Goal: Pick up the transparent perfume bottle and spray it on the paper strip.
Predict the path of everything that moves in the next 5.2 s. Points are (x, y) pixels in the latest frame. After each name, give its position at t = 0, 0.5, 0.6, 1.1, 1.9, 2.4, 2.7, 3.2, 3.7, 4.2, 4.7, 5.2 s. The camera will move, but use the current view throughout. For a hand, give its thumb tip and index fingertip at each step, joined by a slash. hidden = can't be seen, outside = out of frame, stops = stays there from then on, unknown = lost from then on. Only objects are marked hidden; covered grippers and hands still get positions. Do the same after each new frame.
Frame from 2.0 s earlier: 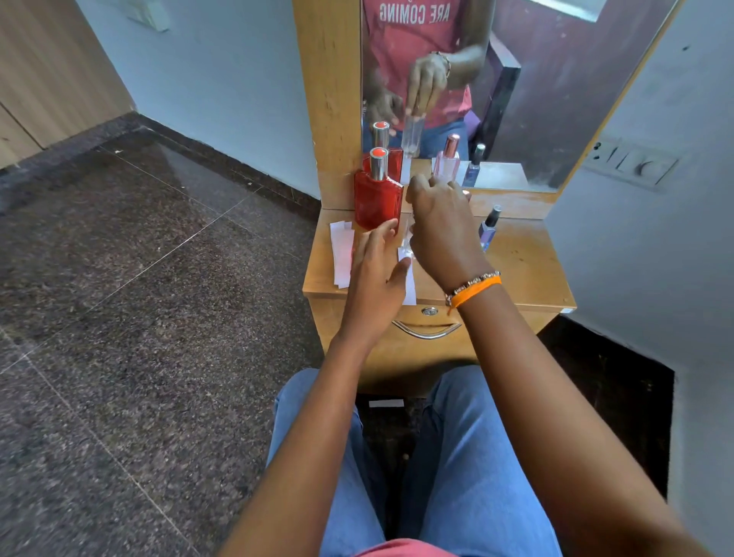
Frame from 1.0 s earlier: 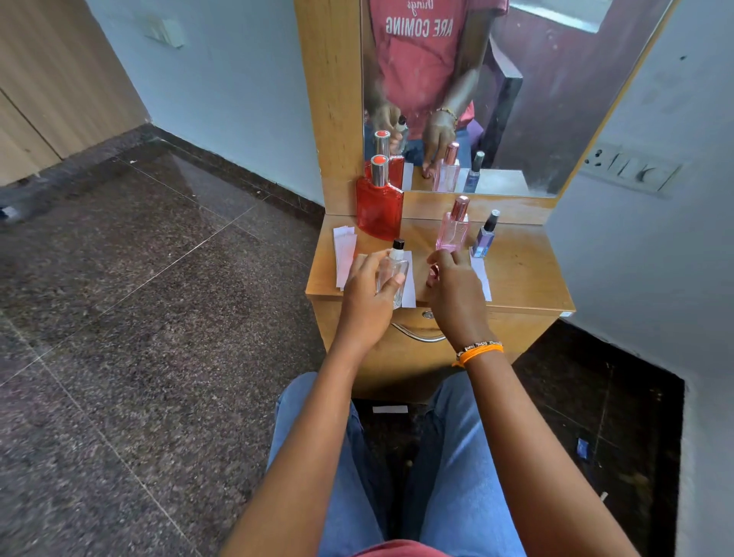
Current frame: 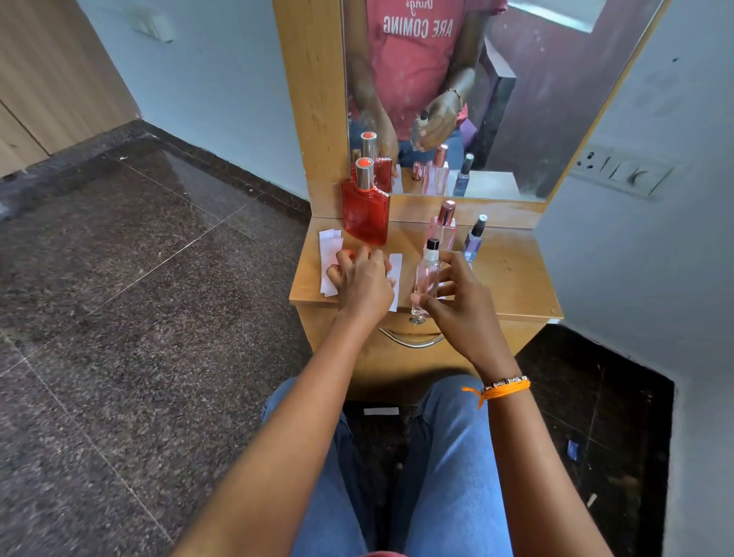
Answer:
transparent perfume bottle: (427, 279) (430, 278) (431, 279) (439, 292) (463, 297) (450, 281) (438, 283) (439, 285) (475, 301) (501, 289) (514, 250) (516, 250)
white paper strip: (395, 281) (393, 284) (393, 280) (405, 283) (403, 283) (415, 302) (421, 304) (425, 307) (433, 308) (462, 308) (490, 278) (497, 280)
left hand: (391, 275)/(387, 262) (386, 272)/(386, 257) (386, 270)/(383, 247) (401, 275)/(396, 288) (398, 265)/(405, 265) (414, 281)/(418, 261) (419, 284)/(419, 259) (424, 288)/(425, 264) (431, 291)/(433, 269) (440, 282)/(436, 265) (425, 281)/(420, 256) (431, 286)/(430, 272)
right hand: (415, 297)/(425, 260) (417, 294)/(430, 255) (418, 294)/(431, 256) (439, 266)/(426, 255) (470, 271)/(435, 250) (434, 288)/(436, 243) (435, 296)/(427, 251) (432, 296)/(427, 256) (449, 280)/(461, 271) (470, 284)/(490, 274) (495, 261)/(514, 246) (503, 263)/(519, 244)

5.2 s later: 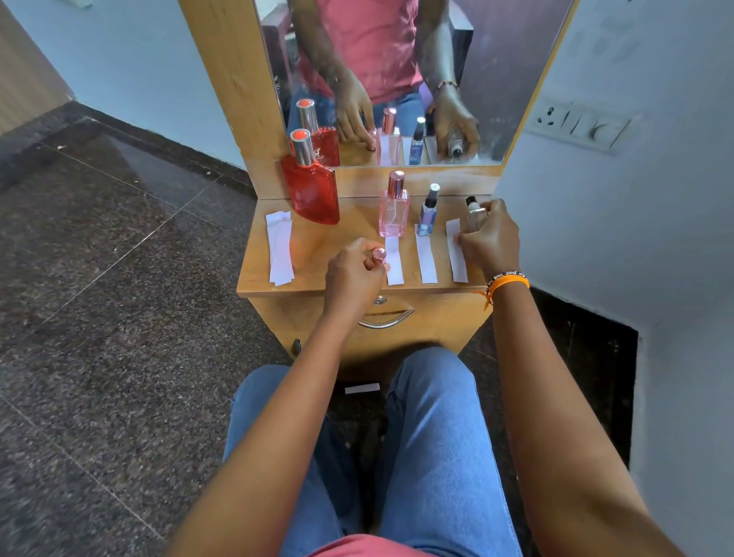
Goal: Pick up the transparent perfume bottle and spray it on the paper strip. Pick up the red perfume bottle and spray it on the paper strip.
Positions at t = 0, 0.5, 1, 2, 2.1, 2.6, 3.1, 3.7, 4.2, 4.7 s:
transparent perfume bottle: (475, 218) (429, 262) (423, 270) (432, 277) (435, 276) (459, 212) stops
rose metallic perfume cap: (377, 256) (395, 231) (412, 244) (446, 238) (450, 239) (471, 182) (464, 183) stops
white paper strip: hidden hidden hidden hidden hidden hidden hidden hidden (266, 252) (311, 265)
left hand: (387, 264)/(386, 250) (401, 221)/(404, 225) (401, 233)/(416, 242) (440, 282)/(416, 236) (446, 283)/(421, 238) (411, 271)/(425, 260) (388, 266)/(406, 256) (260, 265)/(273, 239) (258, 266)/(275, 237) (254, 266)/(267, 236)
right hand: (462, 233)/(477, 212) (407, 274)/(424, 232) (397, 271)/(409, 221) (429, 281)/(432, 252) (436, 280)/(437, 254) (460, 217)/(464, 200) (460, 220)/(482, 190) (297, 239)/(303, 229) (285, 232)/(300, 221) (326, 244)/(337, 243)

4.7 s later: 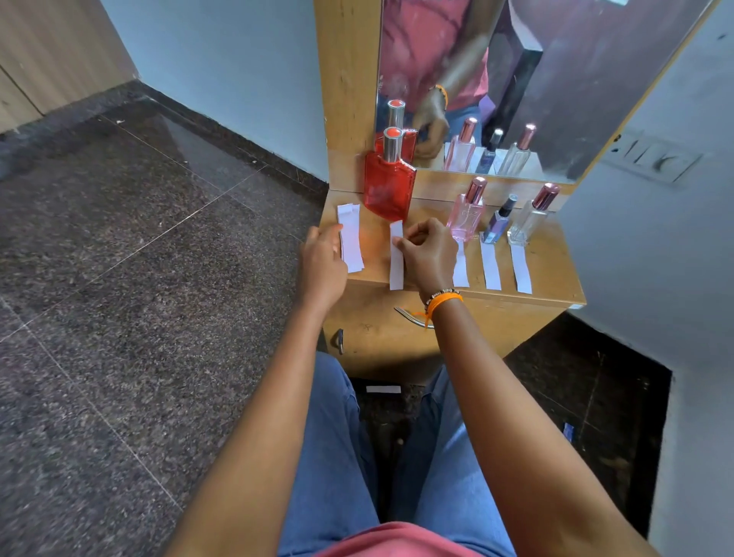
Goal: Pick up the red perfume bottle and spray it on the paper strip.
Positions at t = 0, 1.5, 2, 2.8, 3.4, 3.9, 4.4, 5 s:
white paper strip: (397, 255) (420, 255) (420, 255) (420, 255) (420, 255) (420, 255) (438, 264) (451, 265)
red perfume bottle: (389, 187) (404, 253) (411, 286) (377, 300) (377, 285) (446, 294) (479, 288) (461, 314)
silver perfume cap with red top: (391, 145) (431, 212) (439, 234) (396, 202) (380, 220) stops
left hand: (326, 251)/(339, 224) (422, 244)/(412, 224) (431, 272)/(431, 254) (380, 279)/(391, 266) (379, 261)/(384, 246) (396, 239)/(401, 229) (407, 256)/(409, 236) (422, 253)/(419, 248)
right hand: (395, 239)/(407, 239) (435, 216)/(438, 184) (426, 187)/(451, 202) (393, 207)/(393, 180) (409, 210)/(396, 210) (442, 291)/(450, 256) (472, 281)/(489, 236) (460, 293)/(482, 233)

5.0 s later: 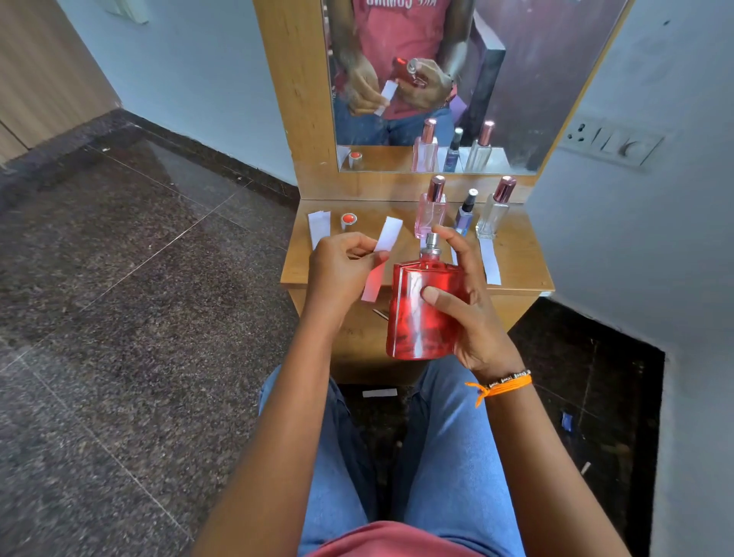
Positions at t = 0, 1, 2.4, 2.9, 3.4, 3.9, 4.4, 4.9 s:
white paper strip: (381, 260) (385, 293) (513, 271) (540, 258) (539, 249) (520, 249) stops
red perfume bottle: (425, 309) (442, 292) (550, 294) (576, 302) (566, 305) (537, 306) (456, 319) (438, 322)
silver perfume cap with red top: (349, 223) (349, 223) (349, 223) (349, 223) (349, 223) (349, 223) (355, 222) (423, 242)
left hand: (386, 253)/(384, 248) (409, 273)/(411, 242) (498, 274)/(501, 249) (512, 271)/(513, 259) (510, 263)/(518, 241) (425, 249)/(439, 218) (352, 228)/(357, 212) (422, 226)/(424, 213)
right hand: (418, 288)/(434, 228) (418, 289)/(423, 226) (529, 269)/(570, 222) (556, 276)/(599, 232) (546, 280)/(586, 236) (514, 284)/(547, 236) (434, 306)/(444, 251) (415, 308)/(433, 251)

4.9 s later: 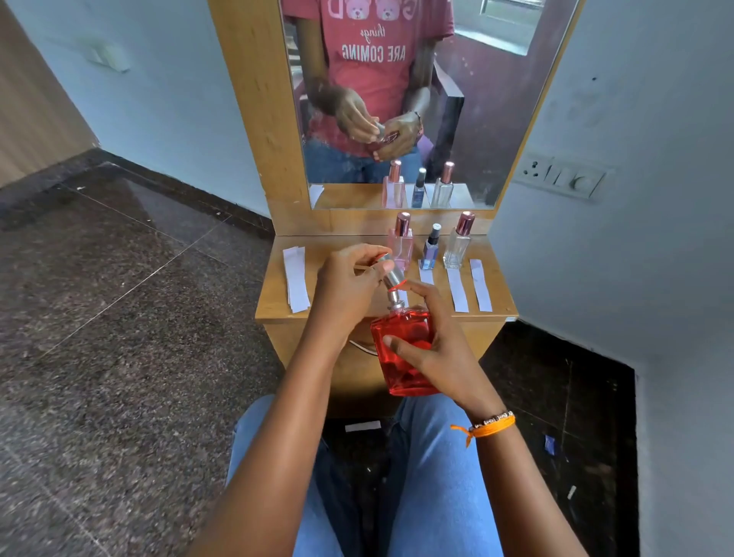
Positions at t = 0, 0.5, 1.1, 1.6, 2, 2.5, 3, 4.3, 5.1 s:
red perfume bottle: (407, 351) (398, 349) (393, 302) (383, 303) (378, 304) (383, 322) (382, 308) (388, 307) (511, 250)
silver perfume cap with red top: (391, 274) (386, 287) (399, 243) (396, 250) (384, 253) (409, 266) (404, 252) (403, 250) (545, 209)
left hand: (388, 260)/(390, 248) (393, 276)/(400, 259) (390, 312)/(391, 271) (380, 306)/(380, 275) (380, 307)/(377, 278) (377, 326)/(386, 292) (387, 312)/(389, 275) (394, 304)/(384, 272) (426, 295)/(430, 281)
right hand: (386, 339)/(399, 284) (374, 331)/(394, 262) (382, 267)/(400, 221) (398, 257)/(379, 229) (380, 261)/(366, 229) (384, 278)/(368, 252) (401, 259)/(395, 248) (392, 253)/(390, 227) (511, 240)/(528, 235)

